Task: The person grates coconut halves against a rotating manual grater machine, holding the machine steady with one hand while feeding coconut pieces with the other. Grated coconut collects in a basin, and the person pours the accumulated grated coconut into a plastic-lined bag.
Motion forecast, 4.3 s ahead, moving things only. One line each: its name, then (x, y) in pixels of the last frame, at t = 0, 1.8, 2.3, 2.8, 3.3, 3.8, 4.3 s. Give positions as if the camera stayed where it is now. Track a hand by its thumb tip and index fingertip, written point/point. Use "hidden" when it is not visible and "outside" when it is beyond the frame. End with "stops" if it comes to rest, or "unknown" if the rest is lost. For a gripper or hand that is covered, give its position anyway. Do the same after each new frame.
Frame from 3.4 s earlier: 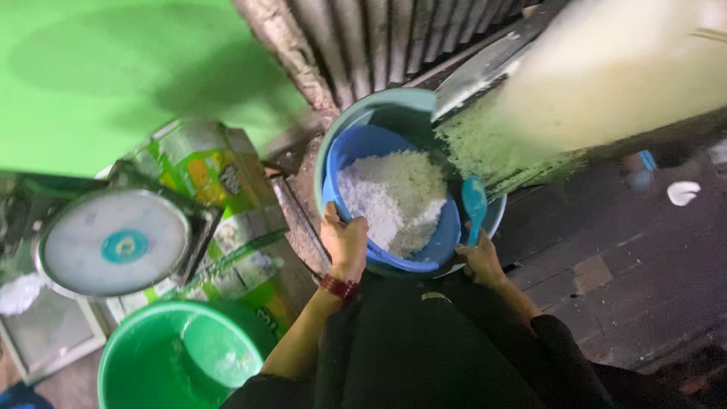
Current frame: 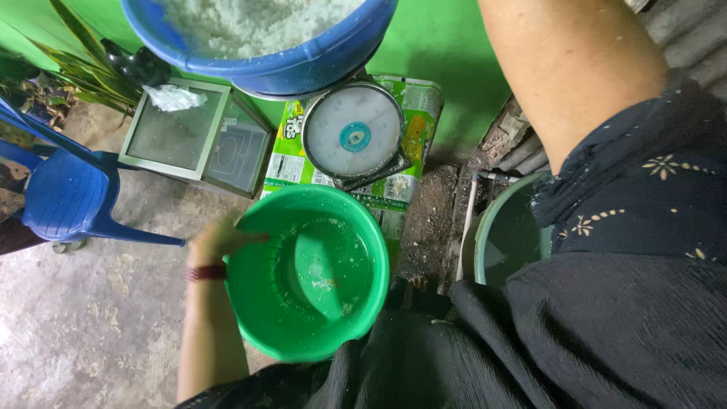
blue plastic basin of grated coconut: (259, 28) (259, 28) (259, 28) (259, 28) (259, 28) (388, 9) outside
green plastic basin: (307, 273) (343, 241) stops
blue plastic spoon: hidden hidden hidden (366, 241) (453, 57) outside outside
left hand: (266, 224)/(237, 200) (234, 83)/(168, 35) (257, 242)/(195, 235) (226, 251)/(193, 252) (146, 25)/(169, 26) (244, 77)/(234, 48) outside

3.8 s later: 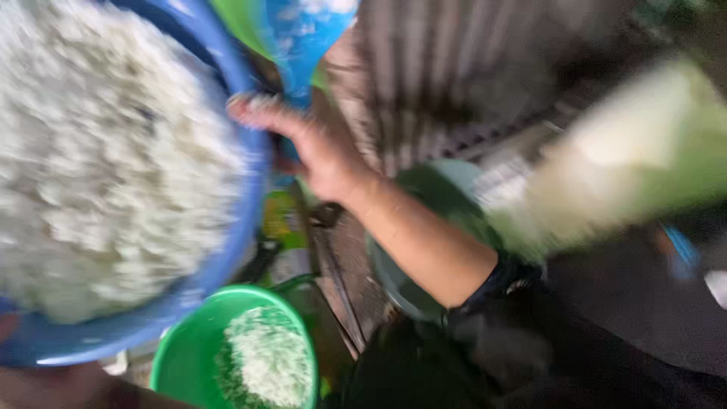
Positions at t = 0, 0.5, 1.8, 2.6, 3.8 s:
blue plastic basin of grated coconut: (114, 180) (685, 373) outside stops
green plastic basin: (234, 354) (234, 354) (234, 354) (293, 306) (480, 246)
blue plastic spoon: (300, 62) outside hidden (567, 300) (724, 370)
left hand: (14, 310)/outside (602, 334)/(621, 273) (398, 298)/(385, 283) (298, 388)/(299, 380) (492, 195)/(481, 184)
right hand: (274, 118)/(258, 97) outside (689, 384)/(696, 383) (569, 305)/(565, 302) (701, 372)/(689, 375)

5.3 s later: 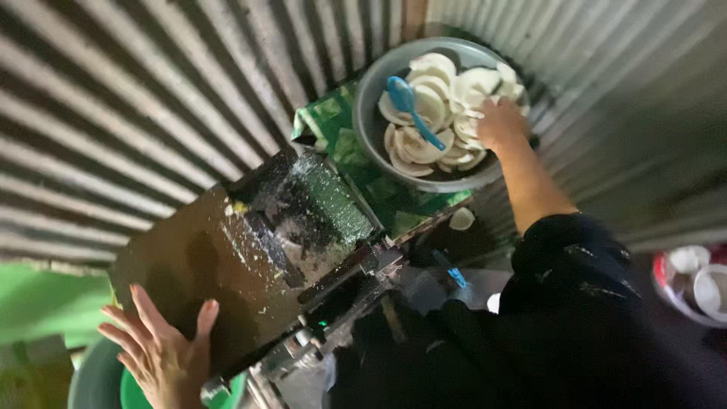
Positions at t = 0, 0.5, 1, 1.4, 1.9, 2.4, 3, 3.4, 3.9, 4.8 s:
white coconut piece: hidden (337, 178) (295, 216) (282, 217) (288, 225) (289, 226) (292, 230) (293, 229) (294, 234) (286, 238)
left hand: (215, 302)/(131, 288) (208, 295)/(145, 286) (212, 289)/(149, 281) (211, 293)/(146, 284) (209, 293)/(145, 285) (215, 304)/(130, 317) (209, 302)/(125, 315) (206, 304)/(126, 317) (206, 303)/(128, 317) (200, 305)/(128, 320)
right hand: (478, 116)/(484, 103) (365, 160)/(348, 154) (318, 209)/(306, 208) (314, 212)/(305, 212) (315, 217)/(315, 219) (318, 214)/(322, 214) (312, 221)/(297, 219) (317, 219)/(322, 220) (311, 226)/(315, 227) (379, 136)/(384, 128)

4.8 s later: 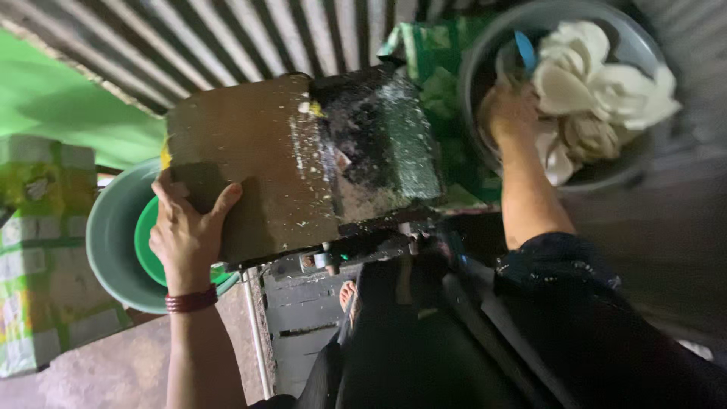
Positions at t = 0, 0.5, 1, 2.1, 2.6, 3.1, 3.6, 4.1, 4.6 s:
white coconut piece: hidden (514, 97) (354, 127) (353, 141) (353, 135) (354, 138) (353, 147) (355, 150) (352, 138)
right hand: (480, 94)/(489, 88) (537, 99)/(536, 65) (373, 137)/(357, 105) (368, 146)/(369, 144) (378, 145)/(377, 139) (379, 142)/(378, 135) (374, 148)/(375, 146) (372, 159)/(374, 159) (368, 147)/(354, 127)

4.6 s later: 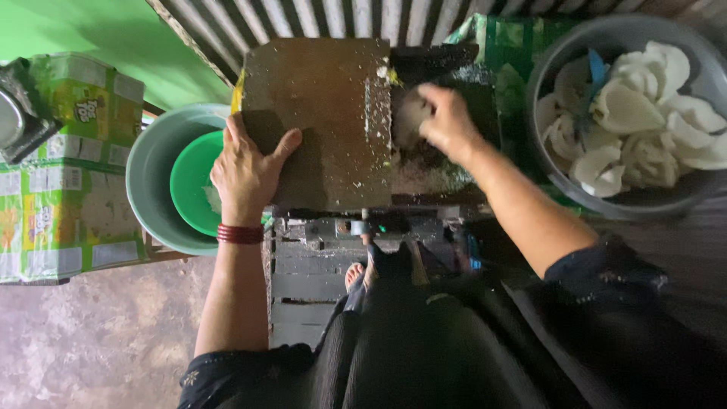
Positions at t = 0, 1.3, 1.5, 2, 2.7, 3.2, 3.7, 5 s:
white coconut piece: (411, 116) (412, 135) (411, 137) (406, 137) (406, 141) hidden hidden hidden
white coconut piece: hidden hidden hidden hidden hidden hidden (631, 101) (408, 114)
right hand: (426, 127)/(416, 105) (436, 142)/(440, 142) (432, 144)/(435, 145) (421, 138)/(422, 140) (415, 145)/(421, 148) (401, 135)/(407, 140) (592, 111)/(622, 63) (418, 128)/(422, 81)

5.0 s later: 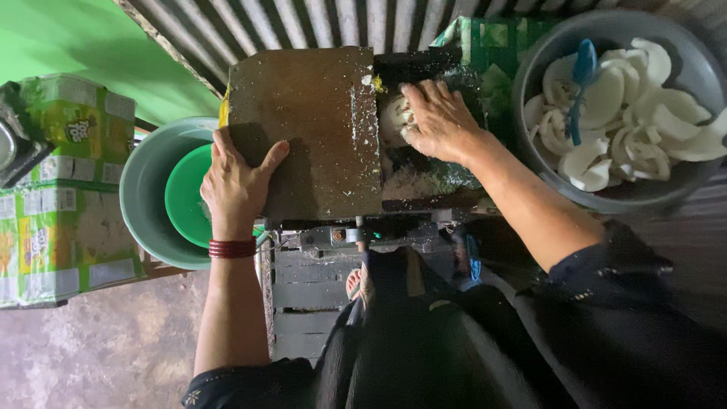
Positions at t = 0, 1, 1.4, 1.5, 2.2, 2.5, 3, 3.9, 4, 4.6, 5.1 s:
white coconut piece: (396, 119) (395, 133) (398, 137) (394, 138) (398, 137) (393, 141) (391, 141) (394, 135) (395, 135) (401, 141) (397, 144)
right hand: (407, 133)/(408, 86) (408, 157)/(401, 118) (417, 154)/(405, 112) (411, 158)/(397, 114) (421, 160)/(407, 116) (409, 161)/(394, 115) (396, 156)/(386, 113) (415, 162)/(415, 152) (413, 160)/(410, 137) (416, 147)/(412, 125) (420, 172)/(414, 148)

